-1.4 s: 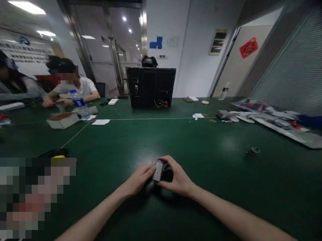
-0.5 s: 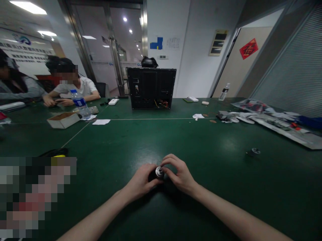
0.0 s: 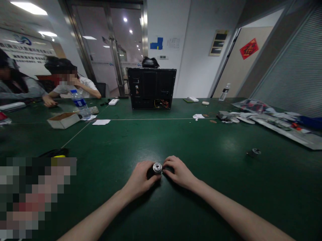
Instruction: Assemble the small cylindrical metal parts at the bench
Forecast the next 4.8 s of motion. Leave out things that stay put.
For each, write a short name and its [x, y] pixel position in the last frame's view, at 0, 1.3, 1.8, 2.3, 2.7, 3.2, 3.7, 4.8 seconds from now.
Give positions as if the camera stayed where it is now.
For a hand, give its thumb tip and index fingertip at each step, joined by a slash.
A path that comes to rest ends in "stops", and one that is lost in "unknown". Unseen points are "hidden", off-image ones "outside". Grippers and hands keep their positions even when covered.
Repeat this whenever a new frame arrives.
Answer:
larger metal cylinder: [157, 169] [172, 161] [225, 167] [283, 173] stops
tiny metal nut: [163, 170] [162, 171] [162, 171] [162, 171] [162, 171] [160, 169] [160, 166] [177, 148]
left hand: [160, 176]/[159, 170] [160, 185]/[157, 163] [161, 186]/[158, 164] [161, 188]/[158, 166] [159, 186]/[158, 168] [159, 183]/[158, 168] stops
right hand: [164, 171]/[163, 170] [170, 168]/[169, 160] unknown

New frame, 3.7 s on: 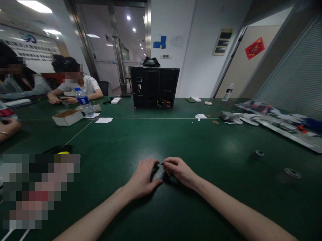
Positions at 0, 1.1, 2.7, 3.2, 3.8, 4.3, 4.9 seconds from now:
smaller metal cylinder: [258, 155] [258, 155] [258, 155] [258, 155] [237, 149] [166, 171] [165, 174]
tiny metal nut: [163, 165] [180, 147] hidden hidden hidden hidden hidden
right hand: [165, 165]/[162, 165] [183, 150]/[181, 148] unknown

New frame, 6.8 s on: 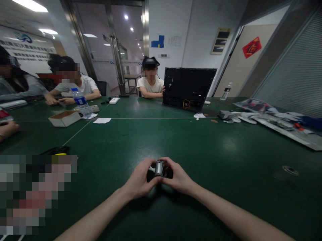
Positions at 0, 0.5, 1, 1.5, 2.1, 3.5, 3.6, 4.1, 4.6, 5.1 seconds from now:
left hand: [160, 178]/[159, 166] [158, 174]/[158, 164] [157, 176]/[159, 166] [156, 180]/[159, 169] [152, 179]/[158, 167] [158, 176]/[160, 167] [158, 177]/[161, 167] stops

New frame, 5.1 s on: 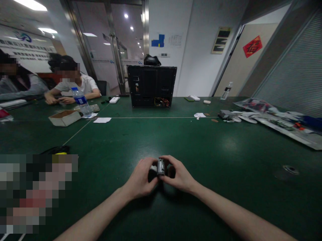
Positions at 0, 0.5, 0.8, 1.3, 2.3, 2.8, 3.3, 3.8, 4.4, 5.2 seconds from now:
smaller metal cylinder: [161, 167] [160, 167] [158, 170] [157, 169] [158, 169] [159, 169] [160, 168] [182, 150] [258, 154] [258, 155]
left hand: [157, 177]/[160, 165] [152, 177]/[160, 164] [159, 172]/[158, 168] [159, 173]/[157, 168] [159, 173]/[159, 168] [159, 174]/[159, 168] [154, 172]/[157, 167] [154, 167]/[156, 165] [156, 165]/[157, 167] [156, 169]/[158, 167]
right hand: [161, 178]/[160, 160] [163, 177]/[160, 158] [163, 179]/[156, 163] [166, 172]/[156, 166] [167, 172]/[164, 170] [168, 173]/[163, 166] [158, 178]/[158, 166] [179, 153]/[179, 149] [252, 154]/[256, 153] [180, 166]/[176, 158]

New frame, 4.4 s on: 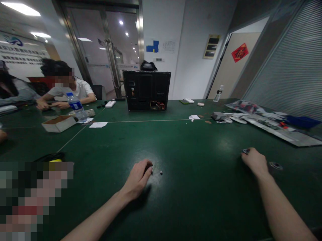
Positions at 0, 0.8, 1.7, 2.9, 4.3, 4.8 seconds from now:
larger metal cylinder: [274, 167] [274, 167] [274, 167] [274, 167] [274, 167] [258, 160]
tiny metal nut: [161, 173] [161, 173] [159, 164] hidden hidden hidden
right hand: [242, 153]/[245, 152] [175, 168]/[171, 160] [161, 164]/[158, 165] unknown

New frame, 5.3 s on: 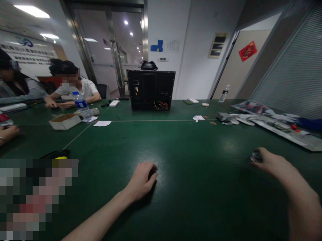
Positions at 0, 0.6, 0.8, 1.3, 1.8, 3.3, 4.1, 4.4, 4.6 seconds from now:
larger metal cylinder: [257, 157] [164, 179] [164, 178] [163, 177] [160, 172] [163, 168] [163, 170] stops
left hand: [157, 174]/[159, 173] [155, 170]/[158, 173] [155, 169]/[158, 173] [163, 185]/[159, 174] [159, 172]/[159, 171] [161, 175]/[161, 165] [161, 175]/[164, 165] stops
right hand: [253, 162]/[255, 155] [171, 186]/[158, 168] [167, 189]/[158, 172] [159, 189]/[160, 176] [160, 194]/[157, 164] [164, 178]/[158, 166] [161, 181]/[158, 172] [162, 181]/[158, 173] [161, 181]/[158, 170]

